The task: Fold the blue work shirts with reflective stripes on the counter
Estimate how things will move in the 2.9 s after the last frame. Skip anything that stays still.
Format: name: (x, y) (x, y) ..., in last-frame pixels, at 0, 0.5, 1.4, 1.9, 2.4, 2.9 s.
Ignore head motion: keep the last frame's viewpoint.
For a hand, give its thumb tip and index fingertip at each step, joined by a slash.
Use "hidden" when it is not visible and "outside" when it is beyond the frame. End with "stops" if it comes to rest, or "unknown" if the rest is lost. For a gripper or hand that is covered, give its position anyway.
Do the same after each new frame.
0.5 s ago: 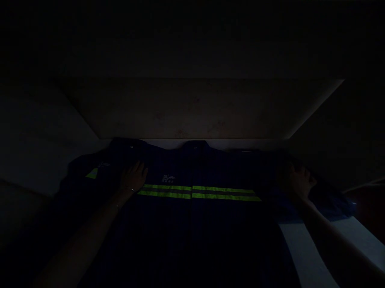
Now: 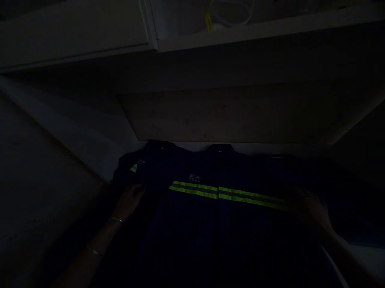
dark blue work shirt with wide reflective stripe: (217, 236) (217, 230) (223, 232) stops

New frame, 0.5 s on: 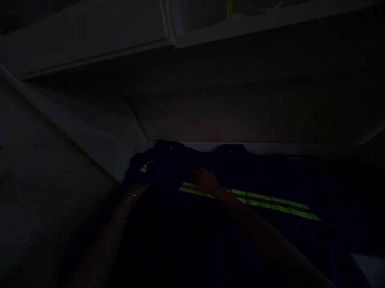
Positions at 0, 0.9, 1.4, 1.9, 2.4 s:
dark blue work shirt with wide reflective stripe: (232, 236) (239, 239) stops
right hand: (194, 179)/(193, 172) (294, 202)/(286, 199) unknown

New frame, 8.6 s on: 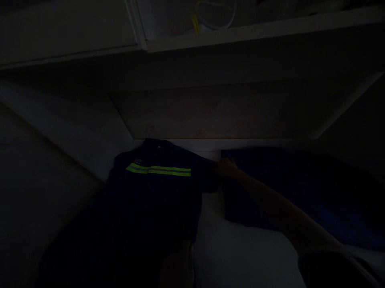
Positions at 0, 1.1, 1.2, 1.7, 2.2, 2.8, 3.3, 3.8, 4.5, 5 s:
dark blue work shirt with wide reflective stripe: (141, 212) (215, 226) (216, 223) (211, 219) (205, 210) (207, 206) (208, 207) (208, 215) (214, 209) (217, 202)
left hand: (185, 249)/(189, 243) (333, 274)/(326, 253) (331, 283)/(320, 254) (174, 175)/(174, 169) (139, 174)/(137, 176) (174, 165)/(173, 160) (152, 173)/(148, 174) (148, 171)/(146, 167) (184, 168)/(182, 163) (182, 171)/(180, 163)
right hand: (213, 169)/(217, 167) (293, 128)/(296, 132) (298, 138)/(302, 138) (249, 197)/(245, 191) (248, 196)/(245, 191) (249, 194)/(246, 189) (249, 195)/(247, 190) (249, 197)/(248, 192) (248, 196)/(246, 191) (323, 189)/(313, 188)

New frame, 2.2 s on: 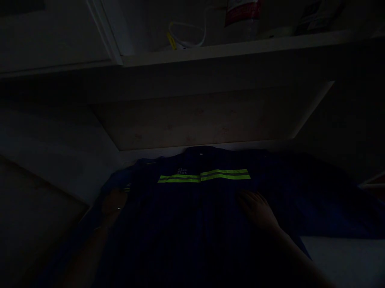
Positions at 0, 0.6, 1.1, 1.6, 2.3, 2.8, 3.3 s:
dark blue work shirt with wide reflective stripe: (199, 220) (200, 215) (201, 216) (201, 225) (207, 218) (209, 210) (209, 216)
left hand: (126, 189)/(124, 191) (165, 175)/(163, 169) (141, 186)/(136, 187) (136, 184)/(133, 179) (175, 177)/(172, 171) stops
right hand: (240, 200)/(236, 194) (240, 198)/(237, 193) (240, 198)/(238, 193) (240, 201)/(239, 195) (239, 200)/(238, 195) (304, 186)/(296, 185) (273, 174)/(275, 175)

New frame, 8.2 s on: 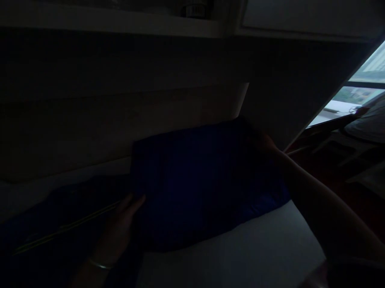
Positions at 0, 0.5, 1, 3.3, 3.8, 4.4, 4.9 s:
dark blue work shirt with wide reflective stripe: (205, 184) (225, 196) (241, 190) stops
lighter blue work shirt with thin reflective stripes: (60, 248) (60, 248) (60, 248) (156, 255) (162, 250) (146, 256) (145, 256)
left hand: (139, 200)/(140, 194) (167, 212)/(166, 212) (128, 286)/(134, 270) (66, 238)/(69, 235) (34, 268)/(27, 271) (81, 210)/(82, 204) (117, 195)/(115, 187)
right hand: (247, 137)/(251, 133) (248, 168)/(248, 159) (252, 209)/(247, 189) unknown

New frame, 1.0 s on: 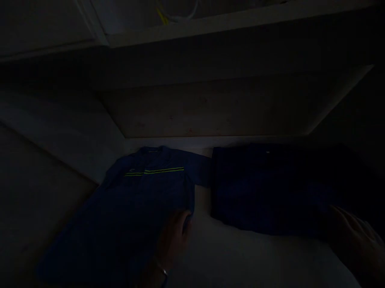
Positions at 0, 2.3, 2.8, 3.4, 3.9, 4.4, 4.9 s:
lighter blue work shirt with thin reflective stripes: (129, 216) (206, 214) (207, 215) (202, 210) (198, 211) stops
left hand: (190, 221)/(192, 215) (152, 177)/(151, 176) (136, 186)/(132, 186) (158, 164)/(157, 161) (177, 162)/(174, 157) (172, 159)/(170, 154) (172, 197)/(172, 187)

